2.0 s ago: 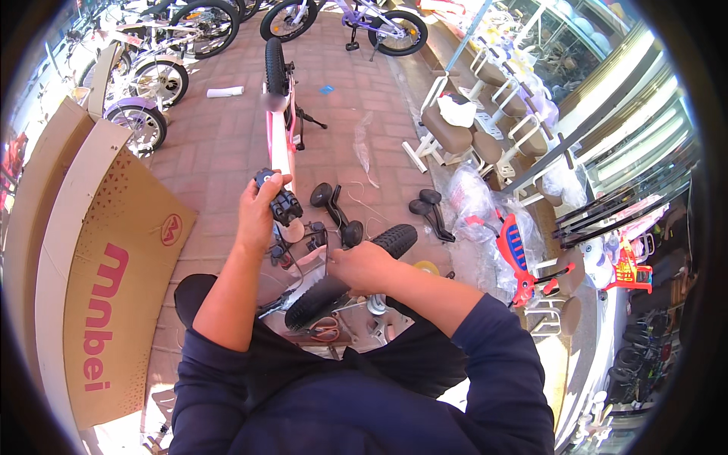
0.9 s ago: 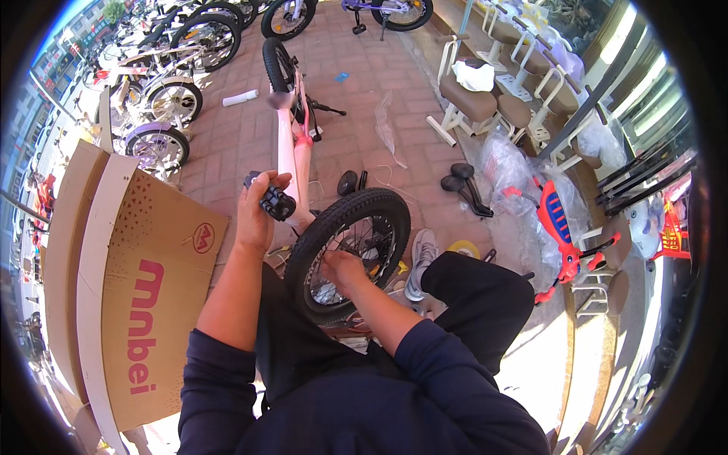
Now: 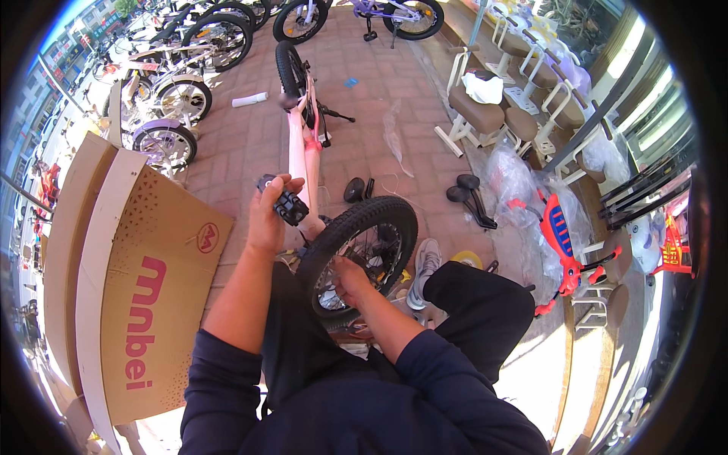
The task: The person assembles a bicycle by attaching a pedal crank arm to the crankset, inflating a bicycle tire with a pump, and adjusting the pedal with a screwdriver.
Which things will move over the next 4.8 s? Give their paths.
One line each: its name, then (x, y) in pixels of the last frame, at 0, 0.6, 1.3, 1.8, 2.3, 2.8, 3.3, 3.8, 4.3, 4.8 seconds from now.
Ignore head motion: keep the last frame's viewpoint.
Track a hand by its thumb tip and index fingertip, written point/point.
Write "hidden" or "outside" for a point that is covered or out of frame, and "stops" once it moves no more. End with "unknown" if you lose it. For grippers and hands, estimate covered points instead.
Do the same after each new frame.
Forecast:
black-tired spoked bicycle wheel: (358, 259) (362, 258) (363, 259) (362, 259) (364, 259) (361, 264) (406, 265) (548, 251) (521, 329) (495, 343)
pink and white bicycle frame: (303, 154) (291, 128) (290, 132) (290, 133) (294, 131) (288, 131) (296, 140) (307, 158) (306, 160) (313, 159)
left hand: (274, 181)/(289, 177) (285, 182)/(296, 178) (285, 183)/(296, 179) (285, 184)/(296, 180) (288, 183)/(298, 179) (292, 181)/(300, 178) (283, 178)/(296, 175) (264, 179)/(282, 175) (244, 173)/(268, 169) (246, 167)/(269, 164)
right hand: (335, 256)/(331, 259) (345, 254)/(337, 259) (345, 257)/(338, 262) (346, 256)/(336, 263) (346, 254)/(337, 263) (355, 249)/(338, 234) (470, 245)/(452, 218) (570, 258)/(591, 243) (534, 336)/(557, 327) (513, 333)/(509, 339)

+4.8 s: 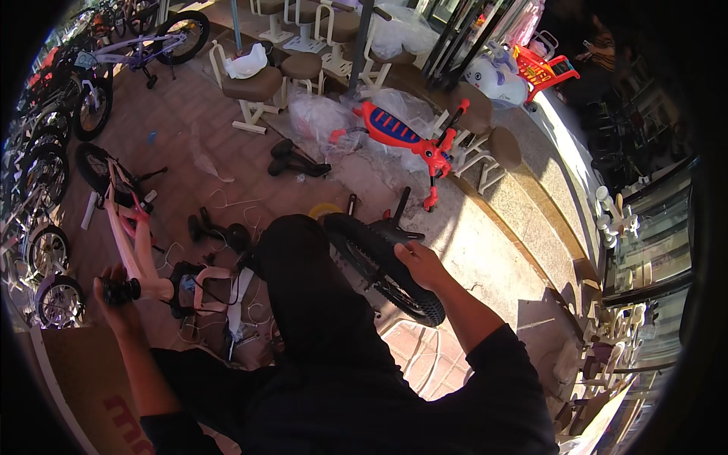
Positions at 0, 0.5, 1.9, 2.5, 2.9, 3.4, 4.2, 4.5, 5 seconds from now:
pink and white bicycle frame: (131, 239) (130, 248) (138, 233) (144, 235) (108, 238) (88, 250) (103, 238) (101, 231) (85, 255)
yellow T-handle hex key: hidden hidden hidden hidden hidden hidden (291, 269) (272, 257) (212, 217)
left hand: (94, 284)/(107, 268) (91, 296)/(104, 278) (228, 315)/(218, 305) (232, 315)/(219, 310) (105, 275)/(113, 269) (129, 259)/(127, 256) (113, 274)/(116, 262) (117, 277)/(112, 266) (122, 278)/(124, 277)
right hand: (390, 251)/(398, 256) (374, 281)/(397, 277) (201, 278)/(190, 267) (204, 279)/(194, 268) (190, 277)/(184, 262) (118, 295)/(149, 299) (294, 271)/(298, 266) (296, 271)/(298, 268) (221, 221)/(223, 216)

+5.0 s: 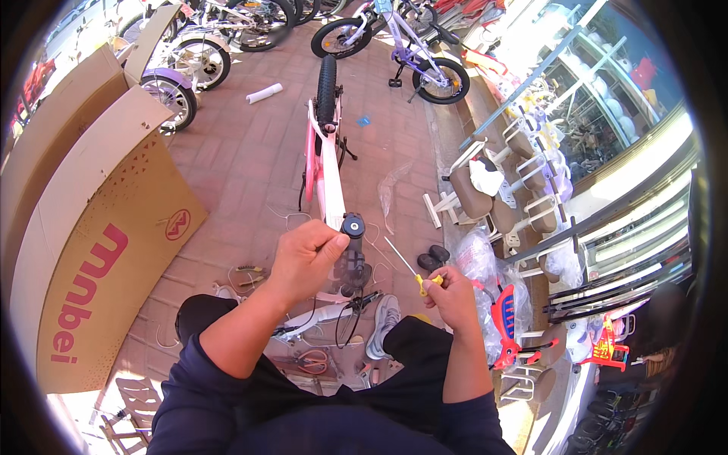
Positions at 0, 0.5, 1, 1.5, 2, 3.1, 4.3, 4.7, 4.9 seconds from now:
yellow T-handle hex key: (419, 278) (371, 334) (362, 341) (347, 343) (348, 344) (370, 342) (357, 347) (345, 344) (352, 346)
left hand: (346, 243)/(341, 240) (349, 285)/(347, 238) (352, 277)/(352, 238) (346, 274)/(352, 237) (348, 272)/(355, 237) (349, 275)/(356, 238) (332, 274)/(357, 237) (337, 279)/(357, 239) (337, 280)/(356, 238)
right hand: (423, 289)/(426, 286) (378, 345)/(382, 341) (376, 356)/(371, 343) (354, 315)/(330, 319) (353, 308)/(342, 319) (377, 302)/(361, 306) (356, 306)/(358, 315) (349, 298)/(338, 308) (353, 299)/(341, 307)

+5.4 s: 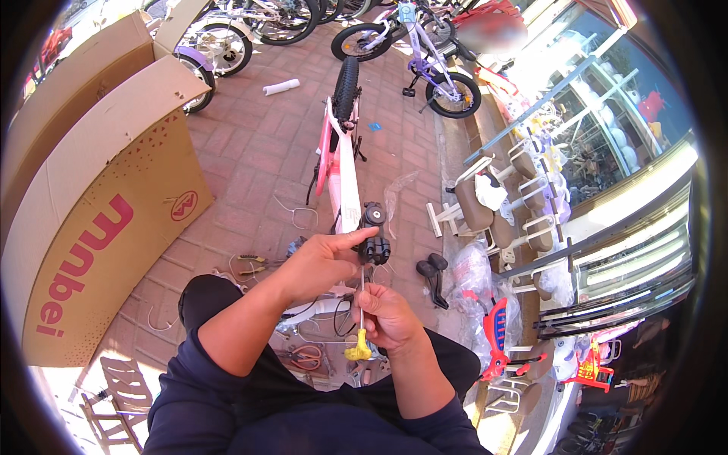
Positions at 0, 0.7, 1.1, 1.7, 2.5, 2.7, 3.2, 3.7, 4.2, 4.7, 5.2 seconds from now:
yellow T-handle hex key: (362, 336) (353, 335) (358, 337) (345, 333) (366, 334) (371, 335) (365, 330) (374, 333) (377, 331) (383, 331) (389, 329)
left hand: (353, 271)/(374, 231) (351, 270)/(372, 230) (352, 270)/(373, 230) (358, 269)/(372, 230) (357, 268)/(372, 229) (355, 268)/(373, 228) (357, 237)/(357, 225) (359, 244)/(361, 222) (357, 241)/(375, 240) (365, 244)/(381, 245) (370, 242)/(385, 245)
right hand: (365, 291)/(350, 294) (360, 290)/(350, 297) (359, 292)/(351, 301) (351, 295)/(351, 307) (368, 297)/(359, 310) (376, 292)/(363, 305) (374, 291)/(365, 302) (378, 289)/(372, 303) (377, 292)/(369, 302) (379, 291)/(373, 303) (384, 293)/(375, 302)

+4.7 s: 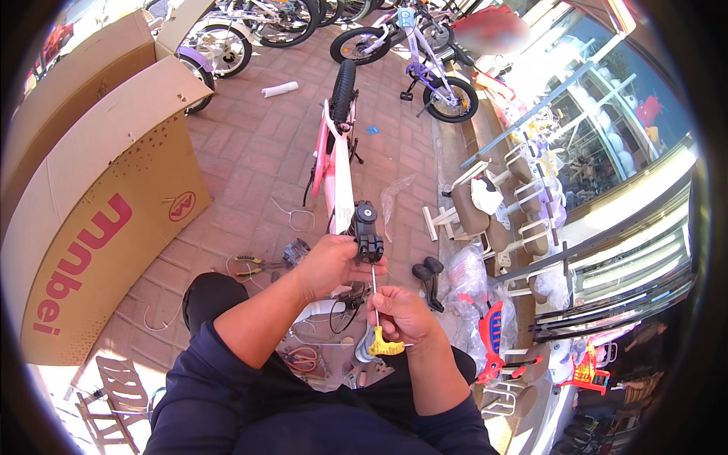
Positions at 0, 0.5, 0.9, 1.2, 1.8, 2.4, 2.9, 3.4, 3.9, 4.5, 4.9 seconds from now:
yellow T-handle hex key: (379, 332) (385, 330) (383, 333) (378, 332) (380, 334) (382, 336) (384, 334) (381, 334) (368, 335) stops
right hand: (375, 293)/(369, 305) (380, 295)/(371, 304) (380, 296)/(371, 304) (377, 294)/(370, 304) (378, 295)/(370, 306) (380, 294)/(370, 302) (379, 294)/(371, 303) (374, 295)/(377, 307) (361, 293)/(364, 306) (363, 290)/(354, 301) (360, 292)/(356, 303)

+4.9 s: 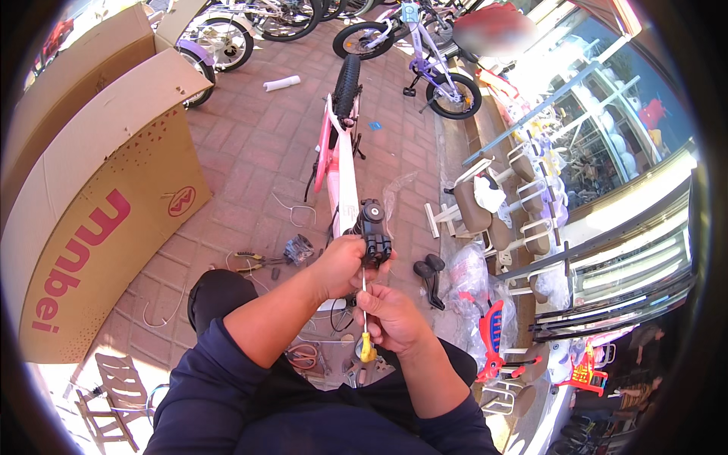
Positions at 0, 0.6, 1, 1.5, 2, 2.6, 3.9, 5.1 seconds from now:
yellow T-handle hex key: (366, 336) (370, 329) (376, 333) (377, 336) (379, 335) (364, 333) (386, 330) (392, 334)
right hand: (364, 292)/(359, 302) (370, 280)/(356, 290) (377, 281)/(365, 292) (377, 286)/(362, 293) (376, 287)/(368, 301) (372, 288)/(362, 301) (387, 287)/(383, 300) (391, 286)/(380, 296)

